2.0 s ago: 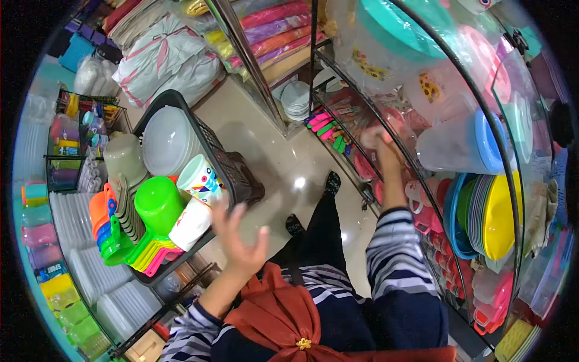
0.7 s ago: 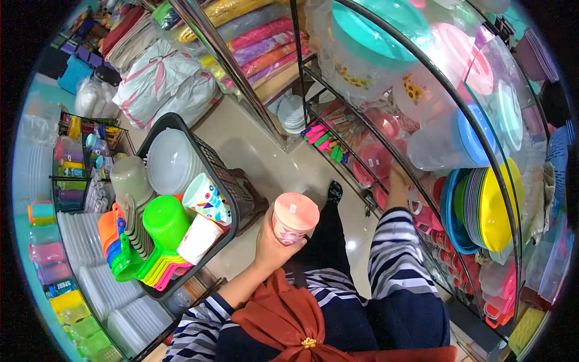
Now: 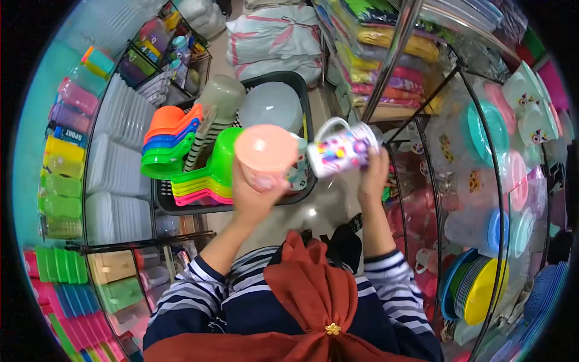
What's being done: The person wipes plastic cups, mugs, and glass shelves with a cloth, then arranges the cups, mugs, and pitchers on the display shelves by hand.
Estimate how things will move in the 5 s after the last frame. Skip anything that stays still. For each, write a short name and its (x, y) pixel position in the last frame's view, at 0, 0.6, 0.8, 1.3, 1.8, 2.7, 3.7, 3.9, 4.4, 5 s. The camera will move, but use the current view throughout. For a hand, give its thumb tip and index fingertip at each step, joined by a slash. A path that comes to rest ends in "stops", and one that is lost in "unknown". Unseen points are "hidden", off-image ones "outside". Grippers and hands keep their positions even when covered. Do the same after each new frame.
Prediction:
peach-lidded patterned mug: (266, 158) (269, 99) (277, 105) stops
lilac-lidded patterned mug: (342, 150) (274, 108) (256, 98) stops
lilac-lidded patterned mug: hidden hidden hidden hidden (421, 169) (360, 203) (335, 203) (295, 200) (219, 149) (230, 115)
lilac-lidded patterned mug: hidden hidden hidden (417, 141) (417, 141) (417, 141) (415, 130) (417, 127) (380, 177) (263, 126)
left hand: (287, 183)/(251, 146) (272, 115)/(250, 91) (282, 121)/(262, 97) (327, 174)/(313, 141) (347, 189)/(346, 167) (365, 206)/(348, 177) (342, 204)/(332, 170) (325, 215)/(320, 180) (246, 156)/(204, 141) (231, 122)/(217, 109)
right hand: (372, 149)/(368, 146) (318, 126)/(321, 125) (388, 173)/(391, 172) (425, 161)/(428, 169) (420, 168)/(427, 178) (370, 192)/(369, 176) (409, 131)/(421, 134) (407, 129)/(423, 130) (392, 166)/(396, 166) (269, 120)/(289, 106)

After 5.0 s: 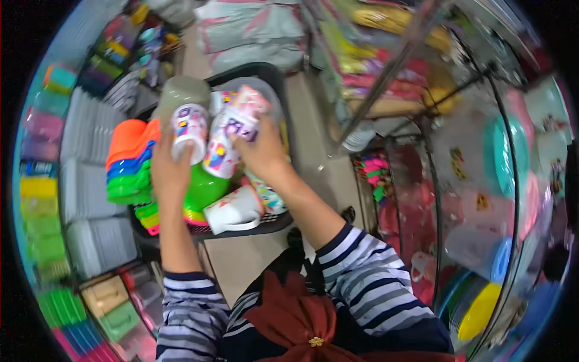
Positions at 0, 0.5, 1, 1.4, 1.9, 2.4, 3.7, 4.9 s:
lilac-lidded patterned mug: (189, 132) (202, 130) stops
lilac-lidded patterned mug: (230, 142) (246, 139) stops
lilac-lidded patterned mug: hidden hidden hidden (430, 134) (409, 156) (349, 199) (337, 228) (186, 216)
lilac-lidded patterned mug: hidden hidden hidden hidden hidden hidden (370, 195) (223, 195)
left hand: (188, 145)/(170, 130) (267, 207)/(226, 178) (335, 226)/(329, 201) (325, 222)/(321, 200) (333, 211)/(328, 190) (341, 205)/(337, 200) (321, 253)/(315, 245) (186, 242)/(156, 235)
right hand: (235, 138)/(261, 114) (419, 176)/(428, 187) (424, 139)/(429, 143) (425, 135)/(435, 136) (412, 152)/(423, 153) (389, 166)/(404, 151) (379, 194)/(396, 186) (256, 219)/(288, 186)

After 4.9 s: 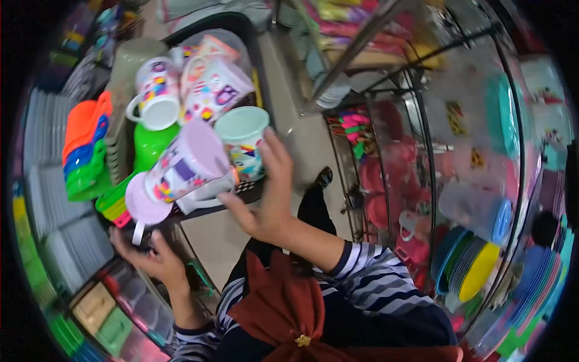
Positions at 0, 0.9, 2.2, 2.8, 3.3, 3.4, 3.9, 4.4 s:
mint-lidded patterned mug: hidden (442, 133) (343, 138) (322, 140) (316, 138) (324, 133) (329, 130) (305, 139)
lilac-lidded patterned mug: (420, 114) (420, 114) (420, 114) (445, 118) (430, 122) (405, 124) (357, 137) (332, 140)
left hand: (154, 231)/(118, 230) (289, 219)/(287, 204) (339, 152)/(336, 144) (317, 157)/(319, 158) (319, 150)/(320, 148) (328, 146)/(328, 142) (332, 142)/(326, 136) (316, 152)/(311, 147)
right hand: (233, 188)/(272, 140) (427, 121)/(442, 136) (344, 158)/(358, 131) (445, 112)/(461, 124) (436, 115)/(446, 124) (412, 121)/(420, 117) (365, 157)/(365, 127) (428, 87)/(446, 94)

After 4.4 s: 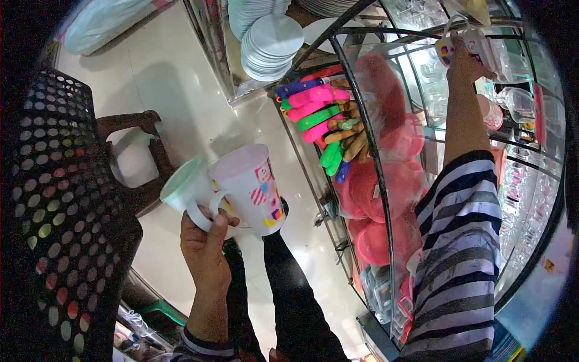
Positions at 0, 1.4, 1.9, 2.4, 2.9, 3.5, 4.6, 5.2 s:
mint-lidded patterned mug: (190, 188) (189, 204) (185, 196) (204, 209) (193, 210) (193, 206) hidden hidden
lilac-lidded patterned mug: (251, 188) (224, 168) (217, 154) (233, 154) (211, 168) (216, 162) hidden hidden
lilac-lidded patterned mug: (465, 51) (259, 181) (263, 160) (277, 120) (243, 149) (250, 144) hidden hidden
lilac-lidded patterned mug: hidden (478, 54) (466, 58) (286, 179) (257, 199) (266, 195) hidden hidden
peach-lidded patterned mug: (489, 111) (489, 111) (489, 111) (489, 111) (489, 111) (495, 97) hidden hidden
left hand: (223, 217)/(211, 204) (218, 210)/(216, 193) (223, 194)/(221, 173) (240, 205)/(244, 184) (219, 202)/(225, 188) (225, 197)/(234, 185) unknown
right hand: (453, 33)/(480, 50) (477, 52)/(489, 62) (481, 54)/(473, 49) (324, 233)/(373, 116) (468, 95)/(487, 104) (480, 84)/(484, 82) unknown

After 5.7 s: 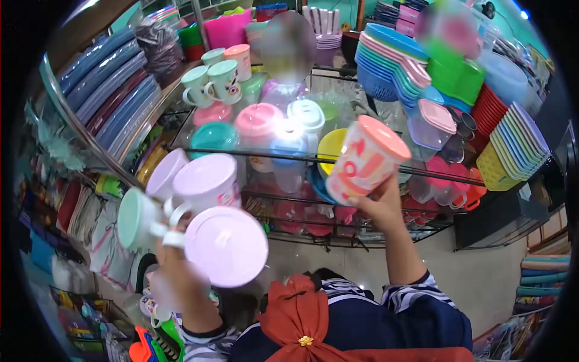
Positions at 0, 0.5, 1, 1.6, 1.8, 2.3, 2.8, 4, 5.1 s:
mint-lidded patterned mug: (138, 220) (231, 90) (283, 88) (292, 94) (293, 94) (283, 91) (269, 99) (245, 160) (211, 156)
lilac-lidded patterned mug: (168, 176) (266, 75) (303, 70) (315, 76) (316, 81) stops
lilac-lidded patterned mug: (208, 182) (316, 76) (337, 73) (351, 83) stops
lilac-lidded patterned mug: (225, 245) (312, 127) (343, 107) (355, 118) (355, 119) (354, 116) (340, 115) stops
peach-lidded patterned mug: (366, 161) (424, 168) (454, 185) (467, 153) stops
grey wiping cloth: hidden (401, 123) (401, 123) (401, 123) (401, 123) (401, 123) (378, 117) (245, 120) (191, 123)
left hand: (180, 226)/(186, 214) (284, 87)/(294, 86) (327, 81)/(327, 84) (335, 95)/(336, 99) (338, 97)/(338, 99) (310, 97)/(315, 100) (267, 88)/(279, 104) (223, 165)/(216, 172) (184, 147)/(188, 152)
right hand: (350, 198)/(374, 154) (413, 193)/(433, 166) (443, 192)/(468, 183) (456, 162)/(484, 163) (369, 145)/(409, 121) (355, 128)/(387, 100) (373, 138)/(378, 119) (263, 131)/(248, 122) (214, 147)/(202, 130)

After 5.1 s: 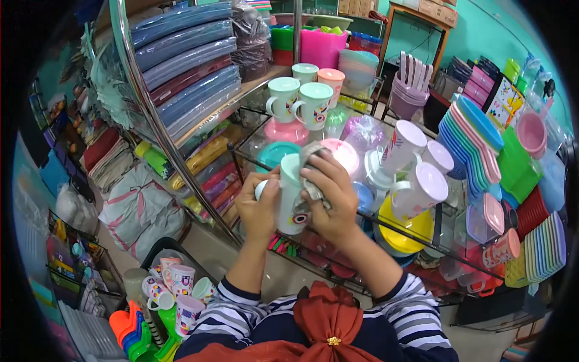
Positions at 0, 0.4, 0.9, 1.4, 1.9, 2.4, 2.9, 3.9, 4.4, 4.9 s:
mint-lidded patterned mug: (295, 194) (284, 174) (265, 116) (263, 122) (269, 122) stops
lilac-lidded patterned mug: (421, 190) (421, 190) (421, 190) (421, 190) (422, 190) (420, 183) (406, 177) (412, 205) (409, 214) (410, 201)
grey wiping cloth: (316, 176) (312, 186) (320, 222) (342, 230) (478, 207) (460, 186) (437, 199) (441, 179) (432, 187) (440, 206)
left hand: (273, 177)/(274, 183) (245, 170)/(250, 177) (246, 124)/(244, 124) (244, 126)/(235, 129) (417, 199)/(400, 180) (417, 198)/(405, 196) (398, 191)/(385, 195) (402, 206)/(387, 204) (403, 215)/(391, 212) (391, 200)/(378, 201)
right hand: (308, 192)/(304, 171) (305, 191)/(313, 162) (332, 212)/(325, 201) (354, 230)/(349, 212) (486, 216)/(492, 205) (448, 199)/(447, 180) (437, 215)/(434, 196) (442, 199)/(438, 186) (434, 198)/(429, 182) (441, 213)/(437, 195)

